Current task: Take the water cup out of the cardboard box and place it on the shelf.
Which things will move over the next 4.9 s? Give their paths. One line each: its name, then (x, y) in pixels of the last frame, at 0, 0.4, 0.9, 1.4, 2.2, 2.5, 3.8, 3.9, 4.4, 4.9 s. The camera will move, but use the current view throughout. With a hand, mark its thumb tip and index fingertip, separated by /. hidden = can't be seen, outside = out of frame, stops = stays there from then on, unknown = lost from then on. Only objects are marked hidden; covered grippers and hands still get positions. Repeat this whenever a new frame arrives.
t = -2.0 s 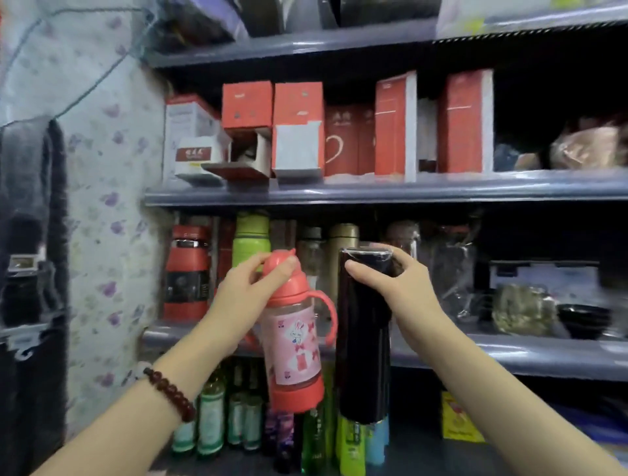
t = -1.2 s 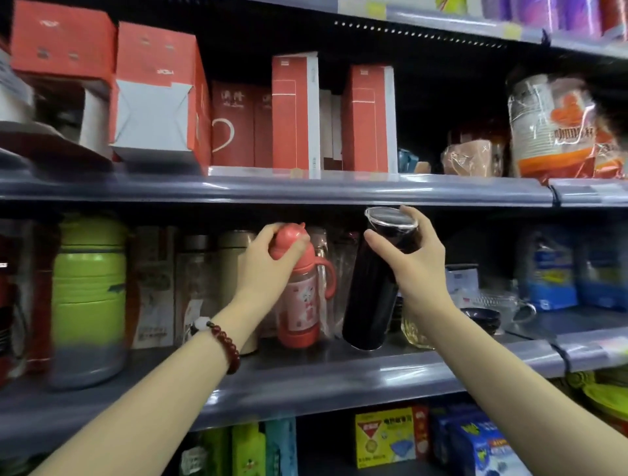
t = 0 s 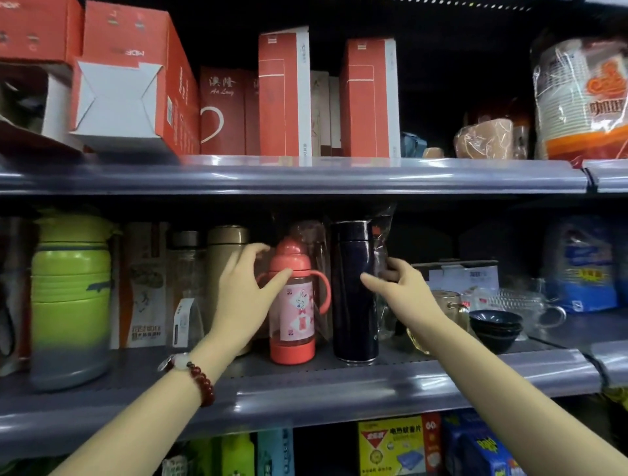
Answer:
dark navy thermos: (355, 292) (353, 291) (351, 290) (350, 290) (343, 290) stops
gold thermos: (222, 282) (222, 282) (222, 282) (222, 282) (222, 282) (222, 282) (229, 291) stops
left hand: (288, 269)/(270, 245) (306, 314)/(269, 295) (307, 316)/(268, 291) (308, 315)/(262, 289) (238, 314)/(207, 290) (184, 316)/(151, 300) (188, 327)/(170, 288) (187, 329)/(172, 297) (181, 346)/(172, 297) (185, 349)/(171, 308)
right hand: (361, 275)/(379, 254) (351, 332)/(360, 304) (347, 334)/(362, 306) (341, 329)/(367, 306) (284, 310)/(301, 272) (191, 335)/(228, 305) (204, 331)/(232, 326) (205, 332)/(234, 326) (208, 336)/(241, 329) (204, 339)/(238, 329)

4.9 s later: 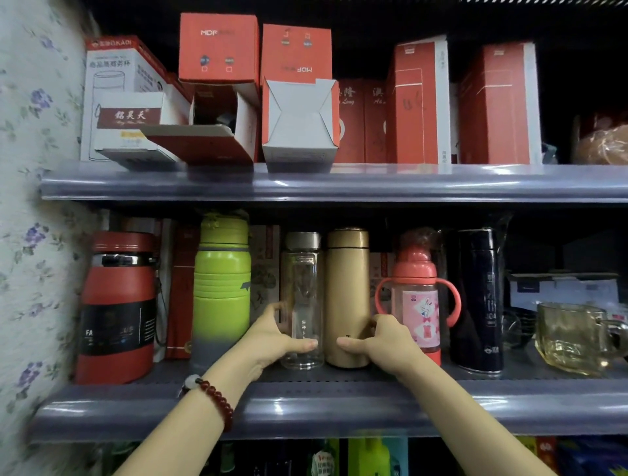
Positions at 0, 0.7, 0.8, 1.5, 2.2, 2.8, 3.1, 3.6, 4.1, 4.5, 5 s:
red thermos with black band: (118, 307) (118, 307) (118, 307) (118, 307) (145, 307) (154, 304) (159, 306) (165, 306) (162, 306) stops
left hand: (318, 348)/(292, 308) (318, 341)/(297, 312) (318, 344)/(297, 313) (115, 309)/(85, 293) (167, 349)/(137, 327) (174, 347)/(150, 326) (164, 350)/(150, 315) (169, 358)/(162, 314) (170, 358)/(161, 313) (171, 359)/(162, 312) (175, 360)/(162, 310)
right hand: (336, 340)/(359, 332) (335, 337)/(364, 326) (335, 338)/(363, 326) (209, 334)/(258, 289) (192, 335)/(228, 300) (191, 336)/(221, 309) (175, 341)/(236, 302) (191, 327)/(237, 298) (189, 334)/(238, 299) (190, 335)/(238, 299) (186, 340)/(241, 311)

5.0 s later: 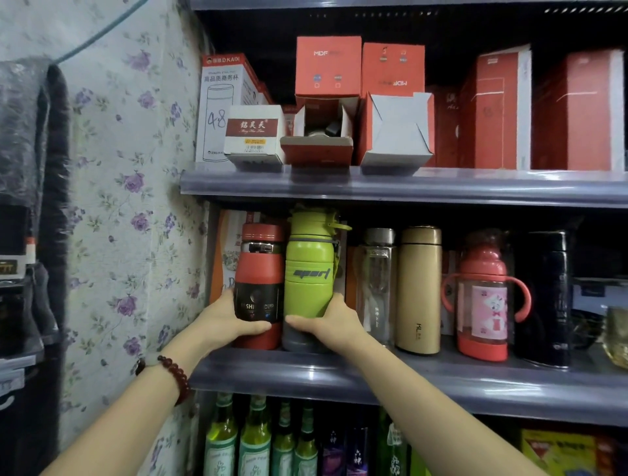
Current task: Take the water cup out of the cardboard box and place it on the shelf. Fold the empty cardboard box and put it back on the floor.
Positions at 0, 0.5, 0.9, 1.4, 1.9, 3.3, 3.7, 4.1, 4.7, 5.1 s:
left hand: (275, 332)/(255, 291) (257, 332)/(240, 306) (325, 360)/(312, 343) outside unknown
right hand: (286, 316)/(323, 296) (335, 325)/(346, 315) (383, 360)/(376, 349) outside unknown

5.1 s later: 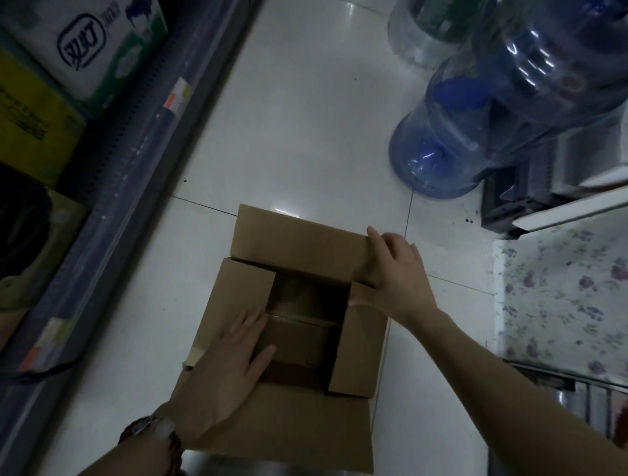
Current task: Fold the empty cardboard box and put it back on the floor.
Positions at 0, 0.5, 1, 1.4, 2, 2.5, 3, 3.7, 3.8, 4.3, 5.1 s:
brown cardboard box: (299, 336) (308, 374) (282, 398) (254, 446) outside outside (297, 390) (283, 450) hidden hidden hidden
left hand: (271, 351)/(268, 305) (274, 347)/(270, 308) (264, 360)/(263, 316) (252, 367)/(266, 331) outside/(256, 373) (274, 347)/(266, 284) (275, 316)/(271, 280) (224, 305)/(233, 266) (216, 288)/(226, 240) unknown
right hand: (348, 298)/(371, 227) (361, 332)/(375, 294) (349, 362)/(381, 290) (316, 410)/(345, 346) (336, 379)/(341, 339) (347, 373)/(339, 351) (332, 346)/(370, 315) (364, 329)/(387, 294) (394, 310)/(418, 267) unknown

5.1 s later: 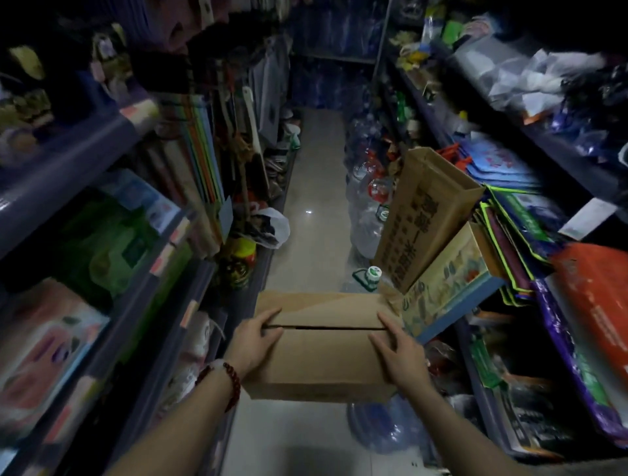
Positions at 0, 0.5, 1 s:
brown cardboard box: (324, 342) (311, 255) (298, 258)
left hand: (281, 330)/(280, 307) (283, 252)/(283, 238) (277, 259)/(278, 248)
right hand: (372, 333)/(378, 312) (344, 249)/(349, 241) (322, 258)/(326, 251)

